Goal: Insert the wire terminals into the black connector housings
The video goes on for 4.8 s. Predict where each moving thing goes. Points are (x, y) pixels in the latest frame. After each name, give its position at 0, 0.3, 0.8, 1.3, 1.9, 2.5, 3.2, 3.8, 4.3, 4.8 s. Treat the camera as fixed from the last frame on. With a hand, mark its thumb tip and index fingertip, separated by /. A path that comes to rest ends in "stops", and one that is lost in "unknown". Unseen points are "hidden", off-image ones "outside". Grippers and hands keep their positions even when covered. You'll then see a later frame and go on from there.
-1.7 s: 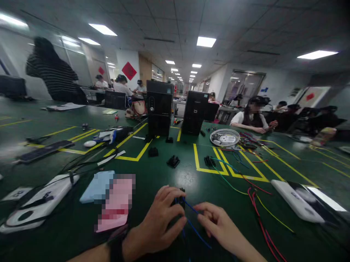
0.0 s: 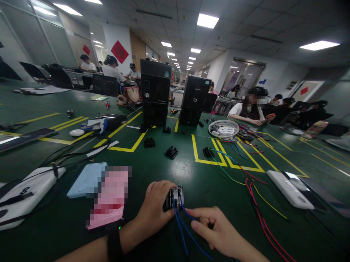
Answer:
blue wire: (191, 217) (194, 216) (193, 211) (197, 209) (190, 218) (191, 219) (195, 211) (197, 204) (190, 217) (193, 217)
right hand: (190, 223)/(183, 216) (193, 219)/(193, 233) (195, 214)/(188, 211) (199, 209)/(193, 211) (193, 223)/(191, 230) (193, 222)/(186, 224) (196, 213)/(189, 215) (200, 205)/(195, 206) (192, 221)/(189, 225) (195, 221)/(190, 218)

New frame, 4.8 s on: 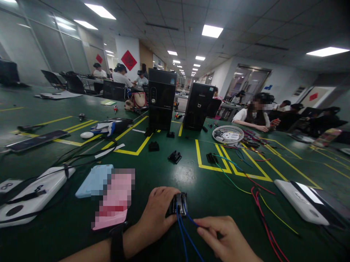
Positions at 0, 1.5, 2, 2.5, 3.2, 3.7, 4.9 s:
blue wire: (196, 225) (192, 231) (201, 212) (193, 229) (190, 228) (200, 218) (191, 228)
right hand: (198, 229)/(192, 226) (192, 236)/(199, 254) (204, 214)/(198, 217) (194, 233)/(194, 244) (193, 236)/(186, 233) (201, 218)/(195, 220) (193, 231)/(190, 242)

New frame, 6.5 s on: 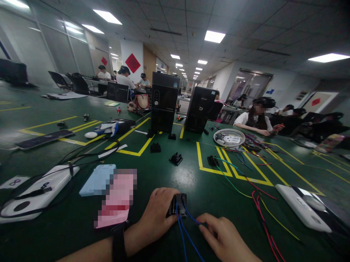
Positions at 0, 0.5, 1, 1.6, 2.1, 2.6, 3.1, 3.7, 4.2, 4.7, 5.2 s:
blue wire: (198, 223) (192, 232) (198, 223) (201, 222) (201, 225) (192, 235) (199, 225) (204, 221) (191, 237) (202, 218) (193, 230)
right hand: (200, 227)/(195, 227) (196, 239)/(190, 239) (201, 228)/(194, 225) (204, 225)/(196, 225) (203, 228)/(203, 239) (194, 242)/(203, 258) (203, 230)/(193, 227) (206, 226)/(197, 226) (193, 246)/(185, 237) (207, 222)/(198, 218) (199, 240)/(192, 234)

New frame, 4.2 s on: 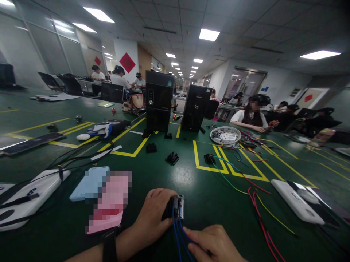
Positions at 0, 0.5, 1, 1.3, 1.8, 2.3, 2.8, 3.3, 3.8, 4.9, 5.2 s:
blue wire: (187, 237) (197, 217) (189, 230) (193, 222) (191, 228) (188, 233) (192, 222) (184, 234) (192, 229) (191, 231) (192, 232)
left hand: (172, 217)/(179, 200) (175, 214)/(178, 199) (175, 214)/(178, 198) (175, 214)/(178, 197) (173, 214)/(178, 197) (173, 214)/(177, 197) (173, 211)/(177, 195) stops
right hand: (188, 246)/(180, 238) (202, 221)/(194, 217) (195, 239)/(187, 233) (198, 228)/(190, 226) (193, 236)/(188, 231) (193, 239)/(184, 237) (196, 229)/(186, 221) (190, 241)/(180, 229) (194, 232)/(191, 237) (189, 233)/(191, 240) (190, 235)/(198, 254)

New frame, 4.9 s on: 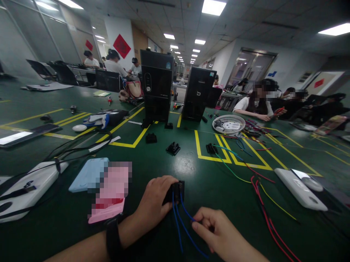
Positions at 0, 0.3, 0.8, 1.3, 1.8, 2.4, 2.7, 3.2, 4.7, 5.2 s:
blue wire: (193, 220) (194, 221) (193, 225) (193, 224) (193, 227) (193, 233) (193, 230) (194, 234) (194, 218) (190, 221)
left hand: (171, 199)/(179, 184) (172, 199)/(178, 184) (173, 200)/(179, 185) (172, 200)/(179, 185) (171, 200)/(179, 186) (174, 201)/(180, 187) (176, 202)/(179, 186) (175, 202)/(181, 187) (178, 202)/(179, 185) (177, 203)/(180, 186)
right hand: (192, 222)/(194, 228) (193, 225)/(201, 242) (192, 229)/(207, 245) (191, 228)/(205, 247) (191, 231)/(208, 246) (191, 239)/(208, 250) (190, 235)/(208, 249) (191, 241)/(207, 250) (194, 224)/(193, 220) (193, 226)/(191, 223)

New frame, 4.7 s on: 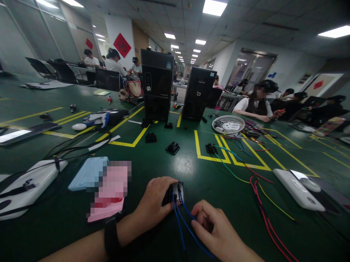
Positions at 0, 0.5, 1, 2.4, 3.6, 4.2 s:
right hand: (193, 223)/(192, 220) (192, 225)/(190, 222) (192, 224)/(190, 219) (197, 220)/(193, 215) (205, 221)/(196, 229) (201, 233)/(191, 226)

